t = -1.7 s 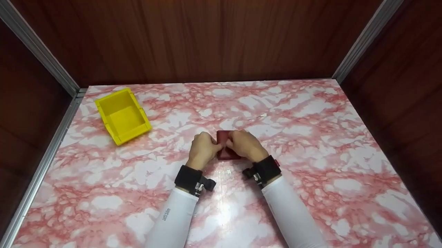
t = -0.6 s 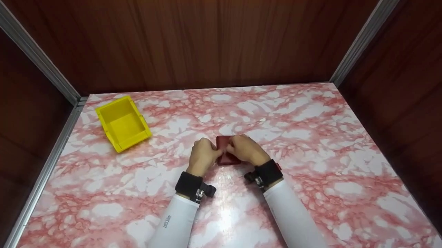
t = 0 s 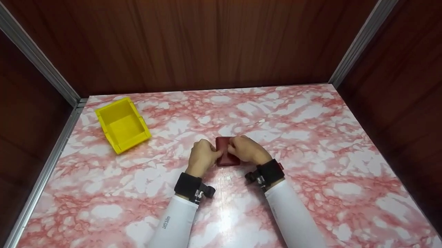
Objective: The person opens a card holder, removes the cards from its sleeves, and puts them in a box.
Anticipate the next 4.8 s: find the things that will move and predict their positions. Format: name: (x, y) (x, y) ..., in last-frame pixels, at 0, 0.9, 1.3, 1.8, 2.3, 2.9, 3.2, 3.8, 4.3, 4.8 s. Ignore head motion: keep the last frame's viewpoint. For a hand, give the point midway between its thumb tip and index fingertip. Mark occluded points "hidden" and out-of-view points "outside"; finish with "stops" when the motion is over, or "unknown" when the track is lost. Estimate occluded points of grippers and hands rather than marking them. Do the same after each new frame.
red leather card holder: (227, 151) (228, 151) (228, 151) (233, 151) (227, 141) (233, 150) (226, 152) (216, 153) stops
left hand: (223, 151) (223, 152) (223, 152) (230, 142) (234, 146) (234, 144) (218, 141) (199, 147) (199, 148) (208, 147)
right hand: (234, 147) (252, 142) (252, 147) stops

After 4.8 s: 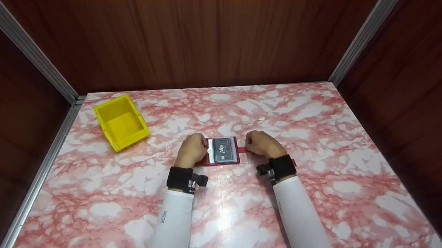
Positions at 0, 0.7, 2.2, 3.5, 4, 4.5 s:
right hand: (251, 145) (241, 145) (230, 149) (229, 149) unknown

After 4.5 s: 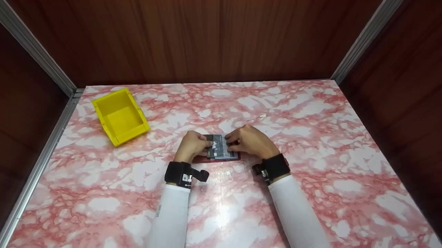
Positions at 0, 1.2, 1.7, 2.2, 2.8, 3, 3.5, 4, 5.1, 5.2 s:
black VIP card: (215, 146) (214, 146) (212, 146) (207, 146) (178, 123) (149, 117) (124, 127) (126, 128) stops
left hand: (214, 141) (214, 141) (212, 142) (208, 141) (176, 121) (149, 117) (127, 128) (129, 128) stops

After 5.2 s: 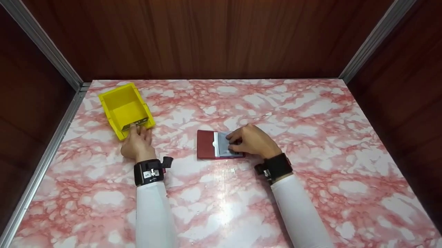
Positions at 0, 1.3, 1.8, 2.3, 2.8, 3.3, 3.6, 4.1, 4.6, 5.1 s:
left hand: (138, 123) (168, 98) (217, 140) (216, 140) (215, 139) (209, 129) (207, 129) (205, 124) (219, 136) (218, 140)
right hand: (232, 143) (234, 141) (237, 141) (235, 142) (230, 142) (220, 145) (222, 148) (234, 138) (237, 141) (238, 142)

